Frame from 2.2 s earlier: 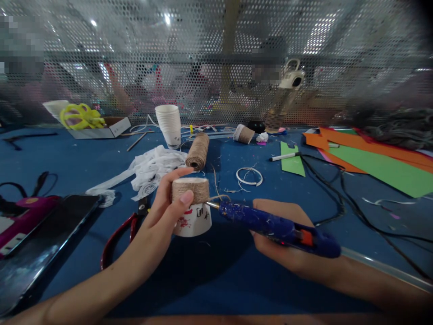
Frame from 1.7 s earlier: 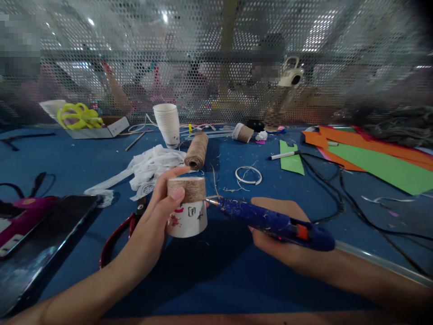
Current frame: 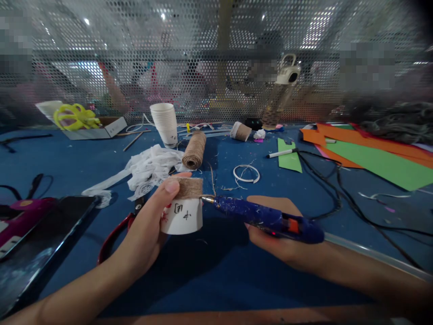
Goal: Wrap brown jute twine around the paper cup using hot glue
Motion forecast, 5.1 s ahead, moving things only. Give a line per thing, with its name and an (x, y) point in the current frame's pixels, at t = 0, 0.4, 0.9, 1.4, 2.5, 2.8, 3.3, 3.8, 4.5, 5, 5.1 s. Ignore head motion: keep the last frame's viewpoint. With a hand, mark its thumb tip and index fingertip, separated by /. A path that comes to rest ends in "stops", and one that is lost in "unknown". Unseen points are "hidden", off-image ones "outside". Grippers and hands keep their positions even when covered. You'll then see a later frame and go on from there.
twine-wrapped white paper cup: (183, 206) (184, 201) (202, 220) (200, 216) (204, 219) (205, 221) (205, 222) (206, 223) (205, 223) (195, 214) (193, 212)
blue hot glue gun: (267, 218) (283, 218) (261, 191) (266, 190) (260, 190) (259, 189) (258, 190) (256, 192) (253, 192) (254, 191) (255, 189)
left hand: (184, 180)/(191, 175) (181, 178)/(191, 173) (206, 192)/(207, 189) (202, 190)/(201, 185) (205, 196)/(204, 185) (206, 197)/(206, 186) (208, 198)/(208, 188) (208, 200)/(209, 190) (217, 201)/(210, 191) (198, 187)/(200, 181) (196, 186)/(199, 181)
right hand: (249, 225)/(264, 234) (248, 220)/(264, 230) (231, 208)/(238, 200) (231, 208)/(246, 210) (230, 209)/(242, 209) (230, 209)/(238, 211) (229, 209)/(239, 210) (227, 211)/(237, 211) (227, 213)/(238, 210) (229, 212)/(236, 204) (230, 209)/(236, 204)

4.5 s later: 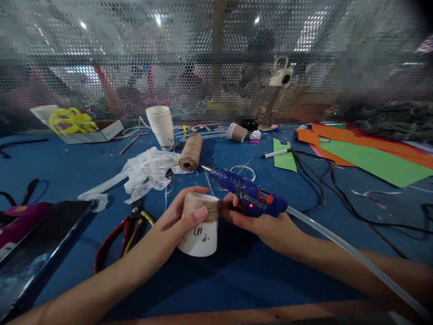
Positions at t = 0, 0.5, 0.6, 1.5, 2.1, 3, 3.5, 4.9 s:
twine-wrapped white paper cup: (200, 225) (191, 216) (189, 213) (198, 229) (199, 225) (196, 225) (196, 230) (198, 235)
blue hot glue gun: (247, 192) (248, 192) (249, 189) (261, 190) (258, 196) (258, 182) (221, 153) (232, 121)
spool of brown jute twine: (191, 153) (191, 153) (191, 153) (191, 156) (193, 159) (190, 160) (187, 160) (193, 142)
left hand: (211, 203)/(205, 193) (193, 189)/(196, 183) (191, 188)/(195, 183) (203, 199)/(208, 194) (200, 195)/(213, 195) (195, 198)/(214, 199) (198, 202)/(217, 203) (201, 214)/(222, 209)
right hand: (222, 214)/(232, 210) (224, 213)/(230, 205) (225, 210)/(231, 204) (229, 210)/(238, 208) (224, 226)/(240, 218) (234, 202)/(247, 204) (204, 167)/(206, 167) (213, 133)/(217, 133)

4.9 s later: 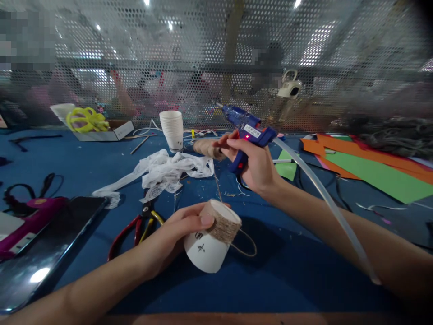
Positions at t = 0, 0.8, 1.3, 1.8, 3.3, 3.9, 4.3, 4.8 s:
twine-wrapped white paper cup: (212, 237) (213, 253) (204, 220) (198, 209) (192, 201) (195, 204) stops
blue hot glue gun: (248, 131) (249, 170) (276, 175) (281, 195) (281, 223) (281, 230) (283, 232) (282, 235)
spool of brown jute twine: (208, 148) (214, 151) (219, 156) stops
left hand: (216, 217)/(233, 214) (212, 240)/(238, 215) (204, 199)/(216, 189) (196, 187)/(204, 179) (180, 181)/(191, 168) (185, 184)/(196, 170) (186, 187)/(193, 171) (185, 188)/(192, 171)
right hand: (229, 141)/(233, 141) (232, 179)/(225, 181) (254, 180)/(248, 192) (256, 199)/(257, 194) (249, 225)/(258, 232) (250, 233)/(270, 247) (255, 229)/(269, 241) (254, 234)/(268, 243)

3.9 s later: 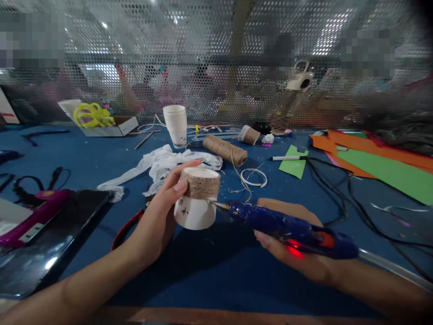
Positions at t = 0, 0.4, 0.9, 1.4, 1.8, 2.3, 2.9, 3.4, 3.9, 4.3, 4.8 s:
blue hot glue gun: (288, 228) (290, 230) (289, 233) (291, 237) (292, 237) (291, 237) (290, 236) (290, 235) (290, 239) (289, 234) (298, 218)
left hand: (187, 178)/(199, 164) (188, 181)/(195, 166) (187, 182)/(194, 165) (190, 185)/(196, 166) (190, 186)/(196, 166) (191, 184)/(197, 165) (188, 182)/(195, 163) (189, 180)/(201, 173) (187, 181)/(202, 172) (190, 181)/(204, 168) (191, 179)/(203, 172)
right hand: (254, 230)/(275, 246) (259, 227)/(274, 239) (259, 232)/(274, 241) (260, 233)/(278, 243) (259, 234)/(278, 243) (260, 233)/(278, 243) (260, 236)/(277, 244) (259, 232)/(278, 243) (260, 238)/(280, 246) (262, 233)/(278, 243) (261, 219)/(280, 233)

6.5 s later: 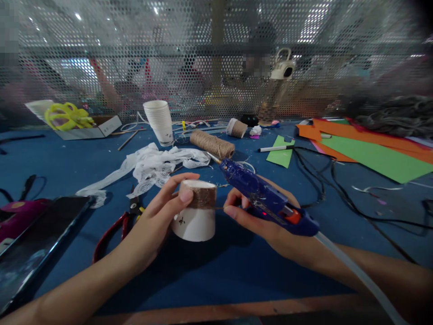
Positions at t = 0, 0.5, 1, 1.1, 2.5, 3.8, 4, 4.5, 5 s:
twine-wrapped white paper cup: (196, 211) (198, 214) (200, 215) (200, 215) (200, 215) (200, 245) (187, 212) (178, 202) (178, 206)
blue hot glue gun: (266, 198) (262, 196) (261, 195) (261, 195) (253, 199) (264, 195) (273, 188) (266, 196) (264, 210)
left hand: (196, 188)/(195, 177) (196, 189)/(199, 182) (194, 189)/(202, 183) (194, 189)/(202, 183) (203, 200)/(202, 182) (211, 210)/(222, 216) (189, 187)/(204, 183) (175, 178)/(194, 179) (174, 177)/(186, 179)
right hand: (228, 210)/(237, 208) (226, 210)/(242, 207) (225, 212)/(244, 209) (225, 212)/(243, 209) (224, 214)/(234, 207) (227, 209)/(241, 203) (233, 201)/(248, 188) (231, 210)/(240, 208) (233, 216)/(253, 223)

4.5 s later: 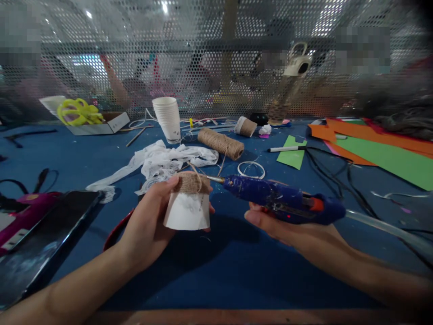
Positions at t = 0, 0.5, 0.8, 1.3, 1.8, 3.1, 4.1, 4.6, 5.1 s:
twine-wrapped white paper cup: (189, 201) (188, 205) (189, 205) (188, 205) (189, 204) (187, 205) (187, 206) (186, 204) (212, 245)
blue hot glue gun: (283, 200) (280, 214) (282, 217) (284, 218) (286, 220) (287, 220) (285, 219) (283, 212) (292, 192)
left hand: (186, 177)/(205, 178) (185, 175)/(197, 177) (185, 174)/(192, 175) (183, 179)/(185, 178) (184, 183)/(186, 176) (184, 180)/(188, 172) (184, 176)/(190, 171) (178, 174)/(190, 168) (232, 229)/(229, 211)
right hand: (245, 212)/(253, 210) (246, 219)/(267, 227) (254, 222)/(274, 229) (258, 222)/(275, 227) (260, 222)/(276, 228) (260, 225)/(277, 229) (260, 223)/(277, 226) (260, 216)/(275, 223) (254, 199)/(246, 187)

